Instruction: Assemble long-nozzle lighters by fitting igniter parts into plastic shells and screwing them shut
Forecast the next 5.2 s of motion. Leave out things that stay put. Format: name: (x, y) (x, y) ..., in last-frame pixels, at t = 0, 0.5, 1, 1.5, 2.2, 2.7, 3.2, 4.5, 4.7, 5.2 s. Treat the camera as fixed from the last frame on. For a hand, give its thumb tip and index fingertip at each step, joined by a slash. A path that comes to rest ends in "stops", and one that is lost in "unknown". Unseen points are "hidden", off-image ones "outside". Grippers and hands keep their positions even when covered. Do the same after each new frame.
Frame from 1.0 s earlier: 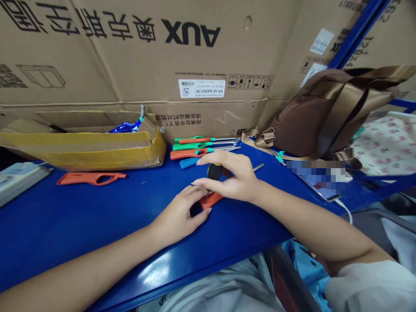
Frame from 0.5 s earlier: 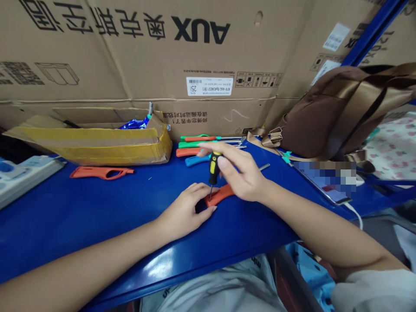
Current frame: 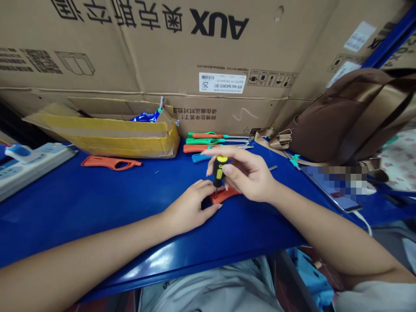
black and yellow screwdriver: (220, 172) (226, 170) (230, 170) (222, 171) (221, 171) (274, 131) hidden hidden hidden hidden
orange long-nozzle lighter: (229, 192) (228, 193) (226, 192) (229, 192) (228, 195) (218, 196) (225, 186) (217, 134) stops
orange plastic lighter shell: (110, 163) (110, 163) (110, 163) (110, 163) (110, 163) (110, 163) (110, 163) (110, 163) (110, 163) (127, 163)
left hand: (221, 204)/(224, 197) (221, 204)/(225, 195) (221, 204)/(226, 193) (221, 204)/(226, 194) (220, 203)/(221, 199) (196, 201)/(211, 186) (217, 188)/(227, 182) (210, 131)/(212, 132) (210, 145)/(211, 144) (129, 171)/(145, 162)
right hand: (222, 168)/(206, 154) (214, 177)/(212, 162) (218, 174)/(215, 158) (225, 171)/(209, 157) (216, 178)/(207, 163) (266, 131)/(271, 127) (264, 154)/(267, 149) (259, 157)/(259, 155) (262, 151)/(259, 153) (254, 147)/(253, 152)

